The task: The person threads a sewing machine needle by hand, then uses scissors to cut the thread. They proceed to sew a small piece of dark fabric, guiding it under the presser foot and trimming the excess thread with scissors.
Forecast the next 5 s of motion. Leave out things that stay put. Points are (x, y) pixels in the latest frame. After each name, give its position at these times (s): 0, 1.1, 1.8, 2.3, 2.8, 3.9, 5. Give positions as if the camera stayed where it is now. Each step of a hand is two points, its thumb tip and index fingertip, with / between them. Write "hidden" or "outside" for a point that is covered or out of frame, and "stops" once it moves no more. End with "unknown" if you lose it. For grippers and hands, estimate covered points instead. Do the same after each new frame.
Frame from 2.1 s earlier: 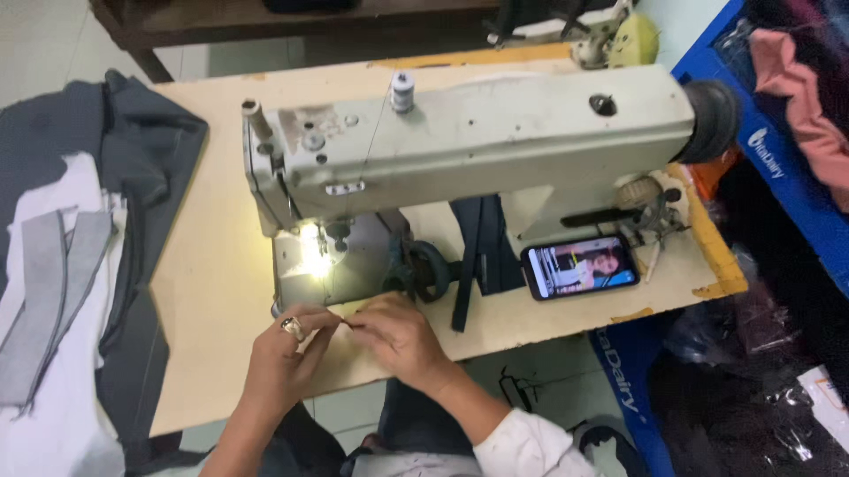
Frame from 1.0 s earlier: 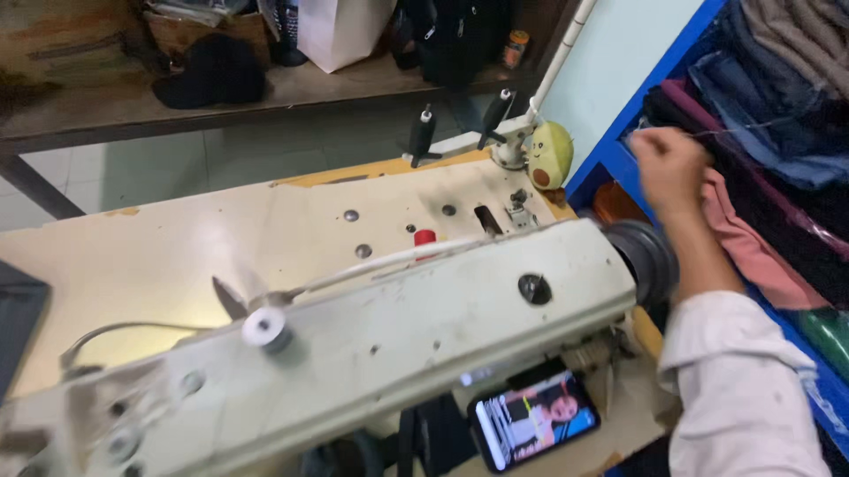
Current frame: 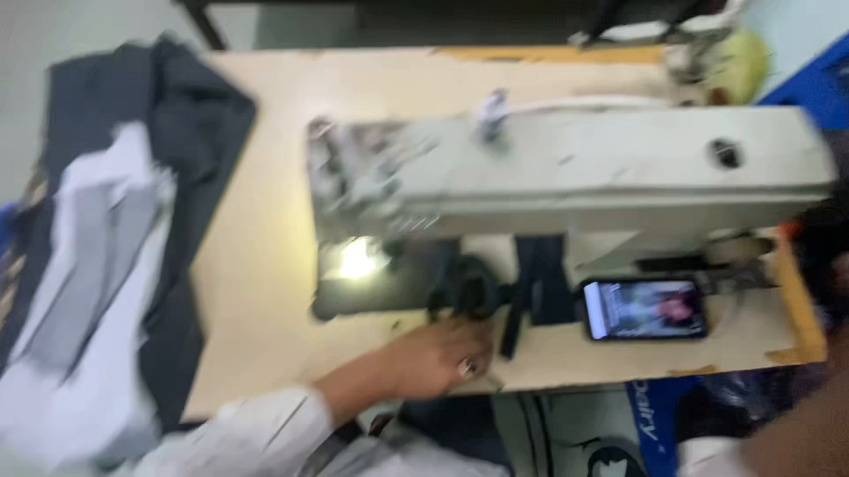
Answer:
small dark fabric strip: hidden (312, 353) (292, 354) (295, 364) stops
length of thin thread: hidden hidden hidden (370, 385) hidden (362, 312) (350, 292)
left hand: (479, 371)/(477, 363) (319, 339)/(313, 317) (302, 338)/(299, 324) (369, 374)/(363, 360) (349, 397)/(355, 390) (349, 304)/(351, 296) (356, 298)/(357, 291)
right hand: (766, 308)/(751, 288) (387, 318)/(394, 309) (399, 301)/(402, 301) (368, 409)/(367, 407) (366, 392)/(323, 362) (368, 314)/(369, 304) (347, 294)/(351, 289)

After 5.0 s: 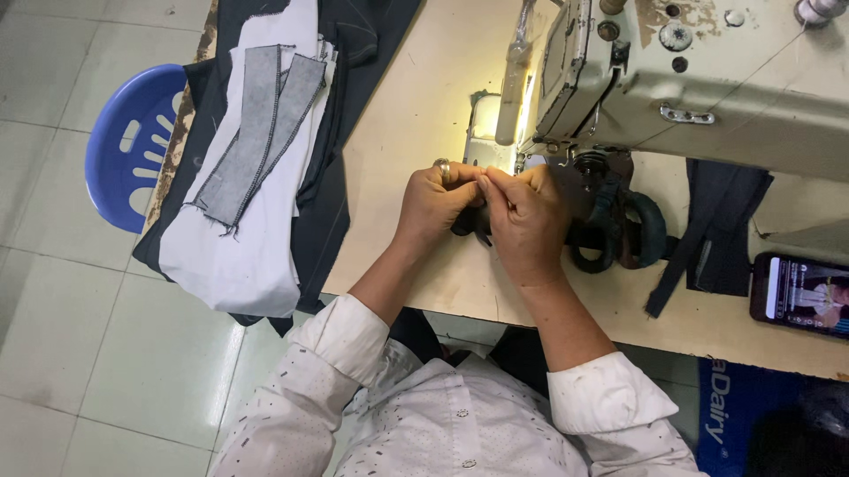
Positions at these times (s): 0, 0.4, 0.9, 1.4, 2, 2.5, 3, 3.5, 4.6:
length of thin thread: (483, 176) (481, 178) hidden hidden hidden hidden (501, 182) (498, 192) (514, 199)
left hand: (485, 185)/(486, 178) (487, 185)/(489, 178) (487, 182)/(489, 174) (486, 183)/(489, 174) (487, 183)/(490, 176) (489, 182)/(491, 176) (493, 176)/(481, 173) (499, 182)/(489, 179) (506, 174)/(512, 167)
right hand: (484, 176)/(490, 170) (481, 177)/(486, 175) (482, 180)/(484, 175) (483, 182)/(482, 177) (484, 181)/(481, 176) (484, 180)/(484, 177) (499, 183)/(501, 181) (488, 191)/(498, 191) (524, 196)/(526, 198)

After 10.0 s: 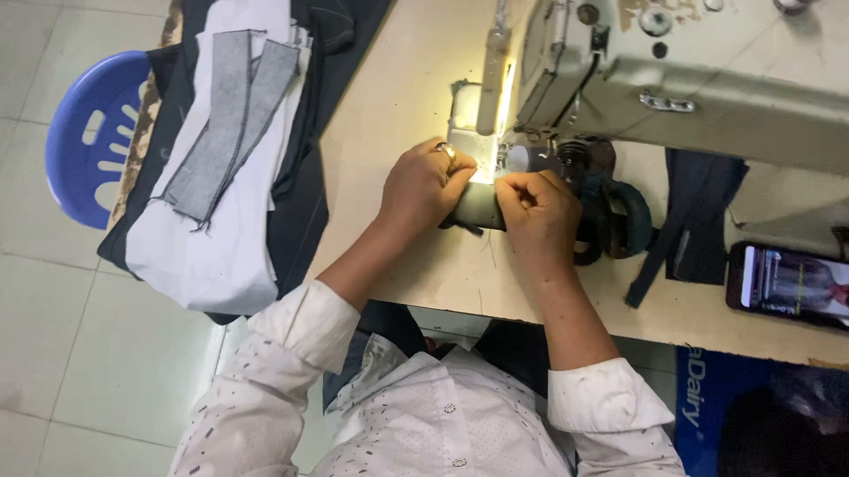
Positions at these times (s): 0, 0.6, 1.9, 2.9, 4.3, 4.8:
left hand: (471, 171)/(473, 172) (484, 185)/(488, 181) (485, 175)/(488, 177) (490, 186)/(488, 180) (480, 187)/(486, 179) (482, 185)/(486, 178)
right hand: (500, 184)/(504, 185) (506, 174)/(512, 169) (502, 173)/(509, 166) (493, 174)/(499, 169) (484, 176)/(485, 182) (483, 175)/(485, 182)

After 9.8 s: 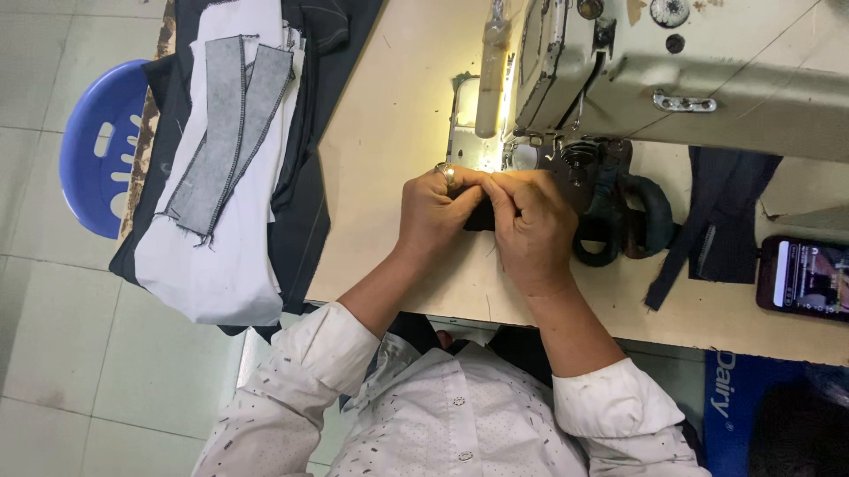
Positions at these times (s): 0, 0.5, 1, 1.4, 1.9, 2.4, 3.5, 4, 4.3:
length of thin thread: (494, 244) (494, 244) (496, 245) (496, 240) (499, 244) (492, 236) (479, 190) (460, 368) (472, 296)
left hand: (485, 186)/(493, 182) (489, 185)/(493, 187) (491, 181)/(492, 182) (472, 184)/(483, 170) (480, 191)/(488, 183) (467, 159)/(474, 159) (425, 158)/(428, 152) (409, 387)/(415, 392) (337, 387)/(338, 397)
right hand: (489, 177)/(491, 178) (484, 177)/(490, 174) (483, 178)/(490, 171) (488, 177)/(491, 178) (487, 186)/(492, 190) (484, 182)/(487, 177) (494, 199)/(491, 189) (513, 333)/(504, 332) (584, 200)/(587, 192)

